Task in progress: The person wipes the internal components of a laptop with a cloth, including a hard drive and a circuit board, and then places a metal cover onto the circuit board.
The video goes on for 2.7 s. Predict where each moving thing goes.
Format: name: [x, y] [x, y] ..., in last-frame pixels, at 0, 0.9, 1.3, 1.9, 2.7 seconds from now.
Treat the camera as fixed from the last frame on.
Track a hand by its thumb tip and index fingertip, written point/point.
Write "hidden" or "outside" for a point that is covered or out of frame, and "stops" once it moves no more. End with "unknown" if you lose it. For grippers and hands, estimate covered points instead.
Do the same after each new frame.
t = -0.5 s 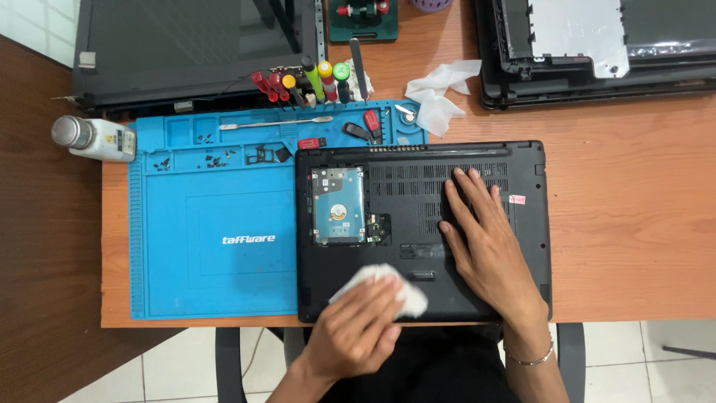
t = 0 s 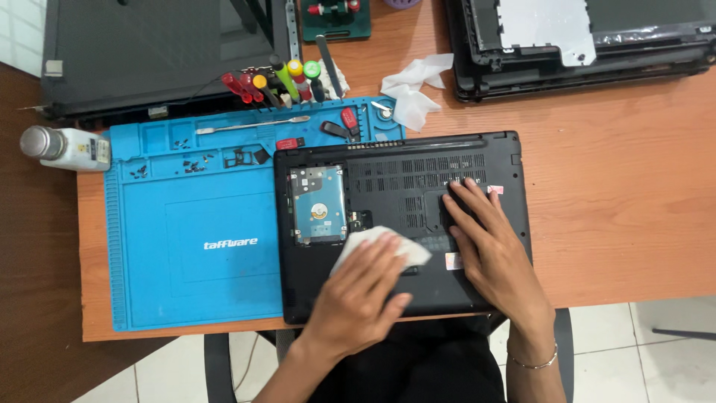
white wiping cloth: [378, 249] [421, 250] [422, 263] [314, 270] [357, 303]
left hand: [400, 294]/[396, 260] [443, 306]/[441, 266] [444, 316]/[444, 273] [343, 310]/[339, 275] [371, 348]/[380, 314]
right hand: [454, 229]/[444, 197] [474, 230]/[458, 201] [473, 229]/[457, 201] [483, 227]/[462, 200] [483, 225]/[464, 197]

